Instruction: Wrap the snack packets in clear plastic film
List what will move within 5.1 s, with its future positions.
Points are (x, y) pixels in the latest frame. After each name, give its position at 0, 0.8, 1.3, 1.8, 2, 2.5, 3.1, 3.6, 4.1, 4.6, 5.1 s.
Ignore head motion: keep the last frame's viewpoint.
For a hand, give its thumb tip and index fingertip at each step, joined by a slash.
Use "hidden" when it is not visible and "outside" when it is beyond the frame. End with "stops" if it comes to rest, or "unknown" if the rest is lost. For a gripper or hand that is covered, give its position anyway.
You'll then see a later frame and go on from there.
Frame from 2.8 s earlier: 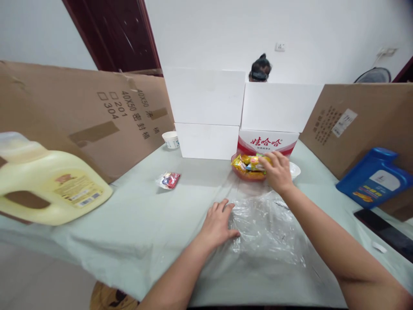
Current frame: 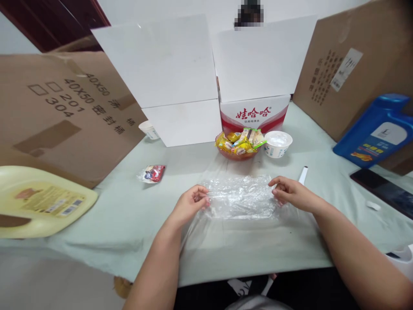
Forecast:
clear plastic film sheet: (240, 198) (238, 194) (238, 191) (238, 187) (238, 187) (237, 188) (236, 190) (242, 189) (233, 190) (237, 198) (237, 196)
left hand: (212, 200)/(207, 194) (208, 189)/(197, 176) (210, 197)/(199, 175) (207, 190)/(201, 176) (209, 189)/(202, 177) (203, 195)/(195, 183) (198, 198)/(201, 195) (222, 219)/(221, 204) (200, 211)/(204, 212) (203, 198)/(204, 200) (205, 190)/(205, 192)
right hand: (272, 194)/(269, 188) (270, 181)/(271, 175) (272, 174)/(274, 173) (272, 176)/(268, 174) (271, 176)/(267, 173) (270, 179)/(267, 176) (270, 181)/(266, 177) (265, 184)/(265, 173) (263, 211)/(259, 205) (275, 194)/(272, 197) (268, 190)/(267, 191)

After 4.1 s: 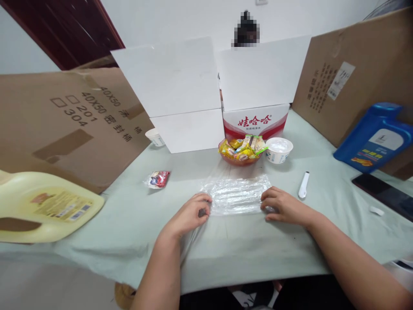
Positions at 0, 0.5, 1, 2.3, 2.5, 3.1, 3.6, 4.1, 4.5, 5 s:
clear plastic film sheet: (237, 195) (240, 203) (240, 201) (257, 214) (257, 214) (252, 214) (249, 215) (248, 211) (253, 209) (256, 208)
left hand: (204, 216)/(208, 218) (208, 203)/(208, 205) (209, 196)/(209, 197) (252, 244)/(266, 234) (253, 245)/(266, 235) (252, 245)/(263, 234) (243, 219)/(248, 212) (238, 218)/(247, 215) (240, 224)/(251, 221) (250, 229)/(255, 216)
right hand: (266, 217)/(263, 210) (278, 199)/(275, 202) (271, 195)/(269, 196) (263, 191)/(253, 192) (256, 191)/(249, 187) (249, 204)/(240, 200) (248, 209)/(241, 203) (265, 228)/(260, 233) (259, 199)/(258, 201) (262, 196)/(260, 196)

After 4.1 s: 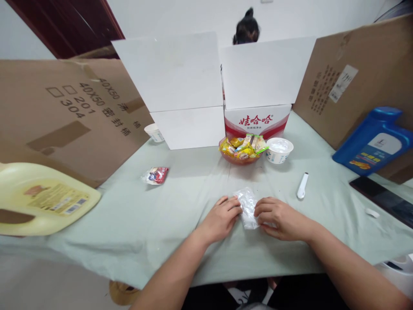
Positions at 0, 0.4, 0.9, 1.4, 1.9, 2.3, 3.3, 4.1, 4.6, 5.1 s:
clear plastic film sheet: (247, 209) (252, 207) (254, 207) (249, 204) (274, 150) hidden hidden hidden hidden hidden
clear plastic film sheet: (153, 177) (153, 177) (153, 177) (153, 177) (153, 177) (146, 177) (248, 201) (249, 203) (245, 196) (248, 198)
red and white snack packet: (157, 176) (157, 176) (157, 176) (157, 176) (157, 176) (149, 175) (248, 201) stops
white pen-shaped cutter: (303, 186) (303, 186) (303, 186) (303, 186) (303, 186) (303, 186) (267, 181) (290, 186) stops
left hand: (237, 216)/(246, 214) (238, 222)/(250, 219) (248, 228)/(254, 214) (242, 220)/(245, 214) (244, 223)/(246, 213) (178, 174)/(167, 167) (247, 212)/(241, 186) (244, 207)/(250, 195) (208, 188)/(206, 184) (229, 198)/(233, 192)
right hand: (264, 226)/(259, 231) (259, 198)/(257, 200) (261, 195)/(259, 195) (257, 201)/(249, 203) (265, 149)/(270, 152) (285, 166)/(285, 165) (274, 190)/(265, 183) (253, 206)/(248, 191) (282, 179)/(280, 175) (263, 194)/(260, 188)

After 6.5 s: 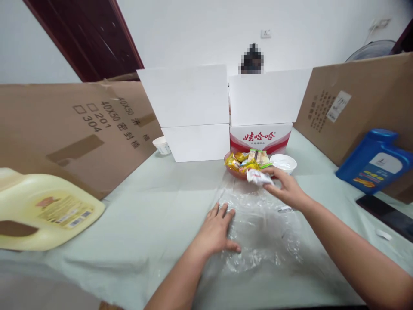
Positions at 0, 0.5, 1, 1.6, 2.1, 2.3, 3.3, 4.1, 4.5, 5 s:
clear plastic film sheet: (259, 229) (263, 232) (254, 242) (248, 228) (248, 216) (251, 228) (251, 222) (247, 218) (243, 213) (237, 211)
red and white snack packet: (259, 177) (245, 158) stops
left hand: (239, 255)/(234, 210) (238, 243)/(232, 209) (231, 216)/(233, 207) (230, 275)/(234, 248) (222, 242)/(223, 244) (224, 243)/(220, 242) (235, 225)/(234, 225) (216, 205)/(219, 198) (215, 200)/(217, 195) (209, 199)/(210, 195)
right hand: (265, 185)/(261, 172) (248, 180)/(245, 179) (260, 212)/(257, 201) (295, 276)/(277, 247) (294, 243)/(290, 248) (295, 246)/(293, 250) (273, 208)/(270, 204) (277, 202)/(277, 204) (274, 201)/(274, 202) (259, 214)/(254, 207)

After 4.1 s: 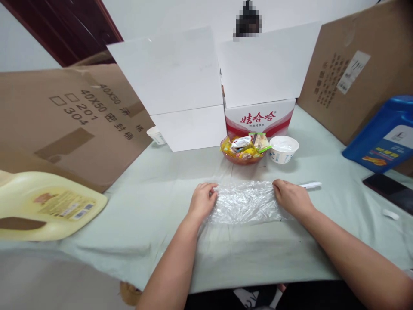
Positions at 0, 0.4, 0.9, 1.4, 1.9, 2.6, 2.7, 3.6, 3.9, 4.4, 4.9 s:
clear plastic film sheet: (245, 203) (242, 199) (235, 197) (245, 198) (241, 196) (240, 200) (241, 200) (251, 209) (269, 221) (258, 208) (253, 211)
left hand: (214, 193)/(217, 185) (213, 187)/(215, 183) (206, 187)/(208, 183) (238, 211)/(236, 191) (208, 215)/(213, 214) (207, 197)/(208, 198) (208, 194)/(210, 194) (254, 228)/(254, 205) (263, 252)/(274, 230) (257, 239)/(253, 233) (250, 217)/(251, 216)
right hand: (276, 186)/(276, 188) (273, 185)/(274, 187) (258, 199)/(252, 192) (260, 199)/(257, 185) (279, 207)/(274, 210) (276, 194)/(276, 199) (275, 192)/(274, 196) (279, 222)/(269, 217) (302, 219)/(279, 214) (260, 187)/(253, 181) (249, 206)/(241, 198)

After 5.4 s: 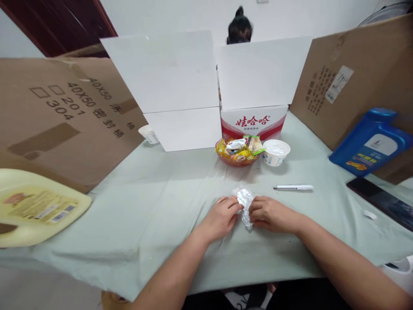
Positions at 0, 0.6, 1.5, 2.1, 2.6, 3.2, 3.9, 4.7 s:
clear plastic film sheet: (245, 207) (247, 207) (272, 141) hidden hidden hidden hidden hidden
orange bowl of snacks: (237, 152) (237, 152) (237, 152) (237, 152) (234, 153) (300, 146) (287, 127) hidden
white paper cup: (276, 152) (276, 152) (276, 152) (293, 143) (291, 118) (291, 118) hidden hidden
left hand: (236, 215)/(245, 212) (243, 220)/(249, 220) (232, 206)/(235, 204) (230, 208)/(235, 206) (230, 207)/(234, 206) (230, 206)/(235, 206) (238, 211)/(239, 206) (148, 135)/(149, 129)
right hand: (255, 226)/(252, 228) (249, 197)/(249, 199) (272, 151)/(270, 146) (295, 150)/(294, 146) (260, 155)/(255, 147) (307, 159)/(314, 159) (232, 162)/(230, 162) (189, 190)/(189, 194)

